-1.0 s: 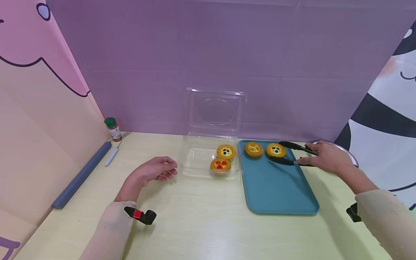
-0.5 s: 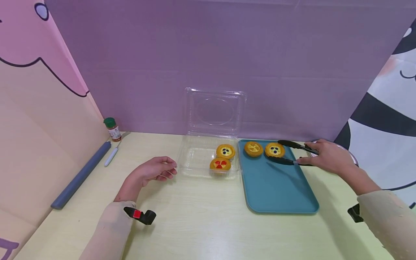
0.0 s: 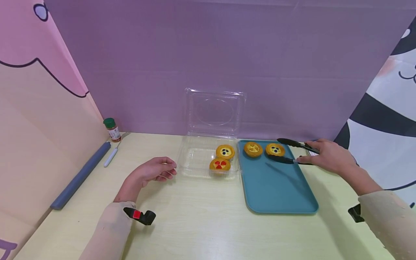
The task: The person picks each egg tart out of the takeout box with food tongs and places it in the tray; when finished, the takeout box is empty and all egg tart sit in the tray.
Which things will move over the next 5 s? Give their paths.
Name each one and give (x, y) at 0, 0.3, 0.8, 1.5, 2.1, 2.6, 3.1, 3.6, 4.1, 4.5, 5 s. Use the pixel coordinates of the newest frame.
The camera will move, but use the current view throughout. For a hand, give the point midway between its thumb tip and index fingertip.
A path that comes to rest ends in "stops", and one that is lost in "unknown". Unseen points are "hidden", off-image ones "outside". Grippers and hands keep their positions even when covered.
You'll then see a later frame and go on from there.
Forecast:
black food tongs: (303, 154) (300, 153) (278, 151) (255, 151) (241, 153) (239, 154) (237, 156) (236, 156) (242, 153) (253, 153) (273, 155)
egg tart with red fruit pieces: (220, 165) (220, 165) (220, 165) (220, 165) (214, 162) (213, 161) (213, 162) (213, 160) (216, 153) (224, 151) (242, 149)
right hand: (293, 150) (289, 150) (270, 148) (244, 150) (231, 152) (229, 151) (226, 154) (226, 155) (233, 150) (243, 150) (264, 153)

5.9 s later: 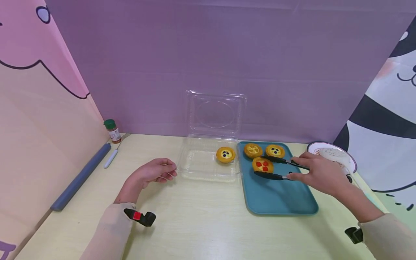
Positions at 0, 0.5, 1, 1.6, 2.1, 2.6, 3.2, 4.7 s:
black food tongs: (292, 170) (290, 174) (286, 173) (286, 172) (286, 170) (279, 158) (247, 154) (240, 156)
right hand: (281, 168) (278, 171) (274, 170) (275, 169) (277, 167) (270, 154) (237, 151) (230, 154)

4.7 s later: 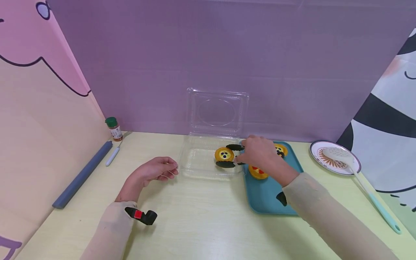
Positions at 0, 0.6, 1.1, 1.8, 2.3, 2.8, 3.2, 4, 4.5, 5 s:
black food tongs: (242, 155) (241, 155) (245, 154) (277, 154) (309, 160) (315, 171) (313, 174) (311, 175) (315, 174) (319, 169)
egg tart with three blueberries: (224, 155) (222, 155) (223, 151) (249, 146) (278, 151) (286, 164) (284, 168) stops
right hand: (232, 153) (231, 152) (237, 150) (268, 151) (298, 158) (301, 166) (300, 170) (299, 171) (303, 167) (312, 163)

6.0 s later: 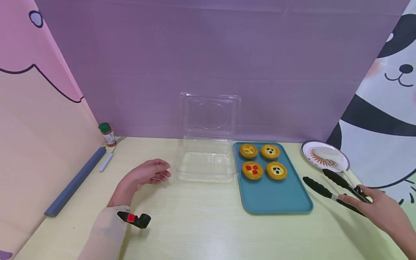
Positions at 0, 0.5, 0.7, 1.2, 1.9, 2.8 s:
black food tongs: (346, 195) (346, 201) (346, 202) (346, 208) stops
left hand: (164, 166) (162, 164) (161, 163) (159, 162) (149, 155) (133, 156)
right hand: (342, 187) (342, 194) (343, 197) (346, 203) stops

